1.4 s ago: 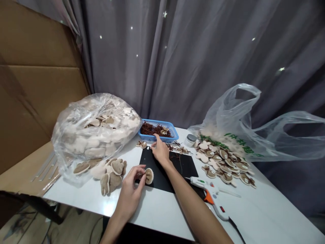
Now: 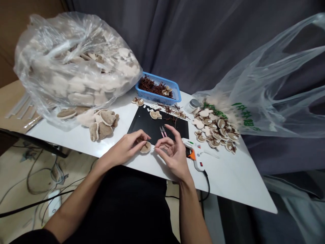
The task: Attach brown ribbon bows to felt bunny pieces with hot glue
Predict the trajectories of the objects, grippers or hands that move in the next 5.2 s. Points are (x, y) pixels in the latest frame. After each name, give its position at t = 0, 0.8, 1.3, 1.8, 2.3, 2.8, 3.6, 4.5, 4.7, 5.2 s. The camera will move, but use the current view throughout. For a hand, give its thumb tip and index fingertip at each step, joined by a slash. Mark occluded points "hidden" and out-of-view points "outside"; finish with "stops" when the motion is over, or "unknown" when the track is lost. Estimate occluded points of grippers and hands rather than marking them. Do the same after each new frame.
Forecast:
felt bunny piece with brown bow: (145, 147) (146, 154) (145, 156) (144, 155) (145, 153) stops
small white tag: (153, 147) (152, 150) (147, 152) stops
left hand: (146, 142)/(149, 141) (149, 147)/(150, 148) (148, 148)/(148, 149) (148, 148)/(149, 150) (148, 147)/(147, 151) (147, 146)/(147, 150) (146, 158)/(153, 145) (148, 157)/(151, 147) stops
right hand: (155, 147)/(165, 126) (156, 153)/(162, 131) (155, 157)/(155, 134) (163, 151)/(166, 137) (158, 156)/(160, 145) (156, 157)/(157, 145) (156, 156)/(156, 145) (156, 157)/(155, 145) (156, 157)/(154, 146) (156, 157)/(152, 147)

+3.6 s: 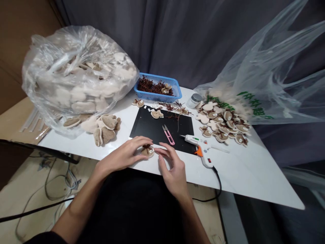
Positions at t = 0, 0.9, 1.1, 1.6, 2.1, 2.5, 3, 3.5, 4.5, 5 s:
right hand: (159, 156)/(159, 145) (160, 157)/(157, 145) (160, 157)/(157, 146) (160, 157)/(155, 147) (161, 156)/(157, 146) (160, 157)/(157, 147) (158, 159)/(156, 147) (159, 160)/(156, 146) (159, 161)/(155, 148) (157, 164)/(152, 151)

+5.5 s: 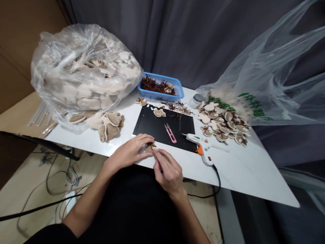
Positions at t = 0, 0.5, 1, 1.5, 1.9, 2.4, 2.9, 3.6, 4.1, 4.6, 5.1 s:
felt bunny piece with brown bow: (150, 148) (150, 148) (149, 149) (149, 149) (149, 152) (148, 152) (146, 154) (146, 154) (147, 154) stops
left hand: (153, 154)/(156, 144) (153, 153)/(155, 142) (152, 154)/(155, 143) (152, 155)/(154, 144) (150, 148)/(155, 145) (147, 147)/(152, 148) (147, 148)/(152, 149) (147, 148)/(152, 149) (148, 148)/(151, 150) (149, 150)/(151, 150) (151, 153)/(152, 152)
right hand: (158, 159)/(154, 146) (160, 150)/(160, 141) (157, 147)/(156, 136) (156, 147)/(157, 138) (155, 146)/(156, 138) (153, 145)/(154, 137) (152, 147)/(150, 141) (151, 148)/(150, 142) (157, 146)/(154, 139) (178, 145)/(186, 138) (276, 174)/(285, 164)

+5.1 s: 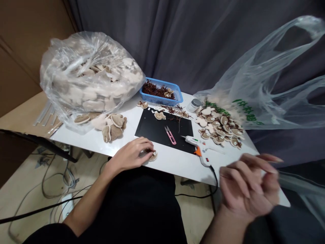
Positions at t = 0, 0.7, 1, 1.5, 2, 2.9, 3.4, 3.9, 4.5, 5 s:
felt bunny piece with brown bow: (152, 155) (152, 152) (152, 152) (152, 153) (152, 153) (151, 150) (155, 148) stops
left hand: (153, 153)/(155, 153) (155, 158)/(158, 151) (155, 159)/(157, 147) (155, 159)/(157, 148) (156, 159)/(157, 149) (153, 155)/(157, 147) (169, 150)/(173, 144) (170, 150)/(168, 155) (175, 161)/(176, 165) (185, 156)/(172, 166)
right hand: (267, 170)/(275, 162) (161, 152)/(160, 149) (160, 156)/(156, 153) (160, 160)/(153, 151) (161, 159)/(155, 151) (171, 149)/(168, 146) (200, 152)/(174, 144) (183, 167)/(168, 147) (228, 145)/(216, 134) (236, 147)/(222, 133)

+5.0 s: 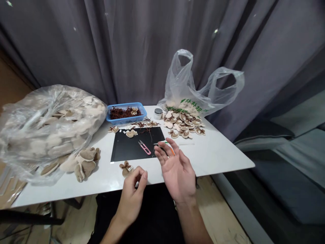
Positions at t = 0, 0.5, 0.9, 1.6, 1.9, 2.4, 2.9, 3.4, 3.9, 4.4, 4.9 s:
felt bunny piece with brown bow: (126, 169) (126, 169) (126, 169) (126, 169) (126, 169) (126, 169) (126, 169) (126, 169) (126, 169) (125, 177) (122, 173)
left hand: (148, 170)/(144, 184) (140, 164)/(141, 171) (138, 166)/(139, 169) (127, 148)/(124, 151) (124, 147)/(121, 144) (134, 155)/(127, 152) (134, 163)/(131, 155) (128, 162)/(129, 160) (110, 165)/(114, 165) (134, 180)/(127, 163) (129, 175)/(125, 158)
right hand: (177, 148)/(167, 140) (158, 162)/(151, 149) (152, 171)/(150, 147) (160, 154)/(158, 152) (141, 164)/(139, 159) (131, 159)/(131, 152) (138, 158)/(133, 158) (144, 151)/(144, 153) (142, 159)/(146, 157) (145, 160)/(146, 160) (144, 162)/(148, 160)

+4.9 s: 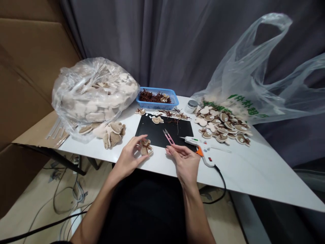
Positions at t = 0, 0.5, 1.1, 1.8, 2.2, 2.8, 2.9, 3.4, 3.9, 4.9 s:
felt bunny piece with brown bow: (146, 148) (146, 146) (142, 142) (136, 137) (137, 136) (135, 137) (135, 139) (157, 137) hidden hidden
small white tag: (149, 150) hidden hidden (132, 139) (134, 138) (132, 140) (132, 141) (161, 137) hidden hidden
left hand: (149, 154)/(148, 136) (145, 151)/(145, 139) (139, 141)/(138, 140) (132, 136)/(132, 132) (133, 136)/(133, 134) (131, 138)/(132, 136) (131, 138)/(133, 137) (157, 141)/(155, 133) (167, 142)/(168, 143) (166, 135)/(163, 135)
right hand: (168, 146)/(171, 146) (163, 150)/(168, 151) (176, 145)/(177, 145) (317, 175)/(305, 185) unknown

